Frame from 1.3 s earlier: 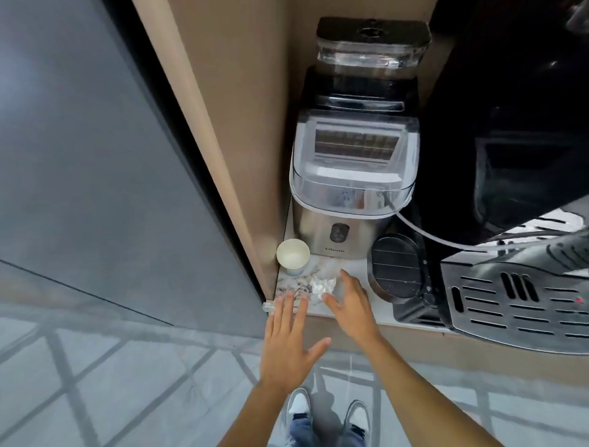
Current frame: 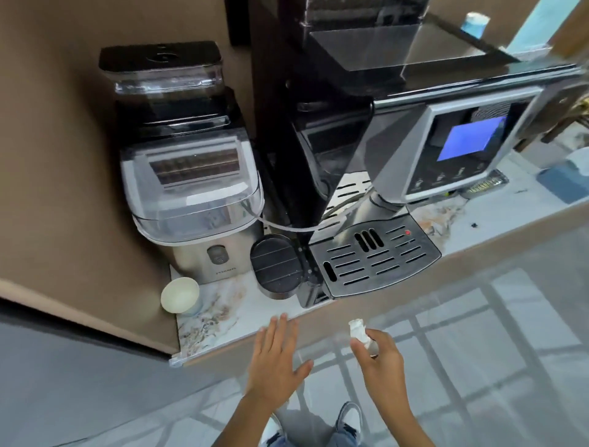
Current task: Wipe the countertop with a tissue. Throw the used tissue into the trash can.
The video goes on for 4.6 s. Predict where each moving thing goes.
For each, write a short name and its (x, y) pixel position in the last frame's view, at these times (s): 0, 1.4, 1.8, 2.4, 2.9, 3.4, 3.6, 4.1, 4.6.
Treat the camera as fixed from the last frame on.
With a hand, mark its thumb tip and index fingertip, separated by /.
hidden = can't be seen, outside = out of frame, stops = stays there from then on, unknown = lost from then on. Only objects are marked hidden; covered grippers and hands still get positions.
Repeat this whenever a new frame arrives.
crumpled white tissue: (361, 334) outside outside outside (568, 110) (529, 112) hidden hidden hidden
flat white tissue sheet: hidden (587, 162) (587, 162) (587, 162) (587, 162) (587, 162) (587, 162) (581, 165) (563, 174)
left hand: (312, 360)/(293, 328) (492, 291)/(474, 264) (536, 259)/(527, 233) (538, 213)/(518, 200) (530, 210)/(508, 200) (531, 211)/(508, 200) (532, 211)/(507, 201) (559, 180)/(544, 175) (582, 168)/(571, 167)
right hand: (353, 340)/(360, 333) outside outside outside (562, 116)/(559, 114) (523, 110)/(522, 109) (540, 111)/(536, 108) outside outside

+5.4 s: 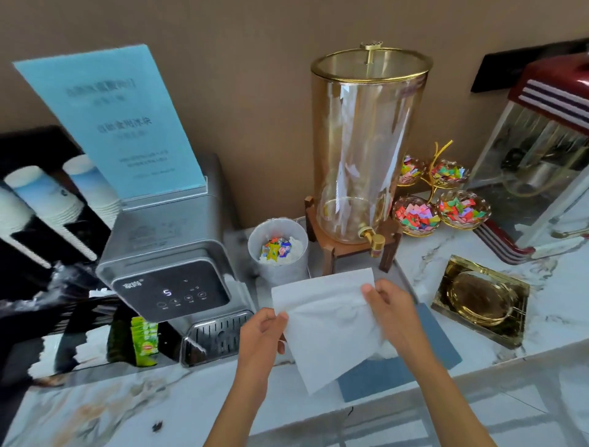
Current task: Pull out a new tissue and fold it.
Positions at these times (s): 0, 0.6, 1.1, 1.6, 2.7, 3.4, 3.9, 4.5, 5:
flat white tissue sheet: (327, 324) (175, 415) outside outside (177, 446) (171, 446) (170, 438) outside outside
left hand: (283, 316)/(284, 329) outside outside outside outside outside outside outside/(148, 444) outside
right hand: (365, 285)/(376, 305) (174, 391)/(175, 359) outside (133, 422)/(120, 424) (156, 398)/(149, 394) outside/(139, 420) outside/(138, 424) outside outside

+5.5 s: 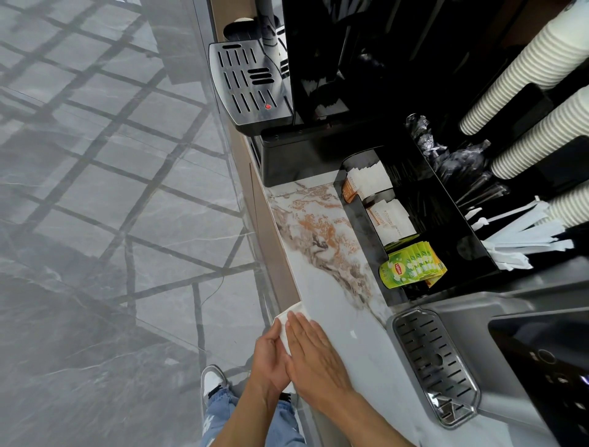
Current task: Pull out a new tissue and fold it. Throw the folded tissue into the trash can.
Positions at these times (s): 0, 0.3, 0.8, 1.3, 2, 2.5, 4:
flat white tissue sheet: (290, 322) (287, 321) (290, 319) (378, 341) outside outside outside
left hand: (283, 322)/(309, 323) (273, 328)/(300, 329) (265, 317)/(286, 306) (370, 321)/(384, 314) outside outside outside
right hand: (296, 353)/(291, 325) (285, 371)/(278, 339) (300, 345)/(304, 331) (401, 365)/(394, 373) outside outside outside

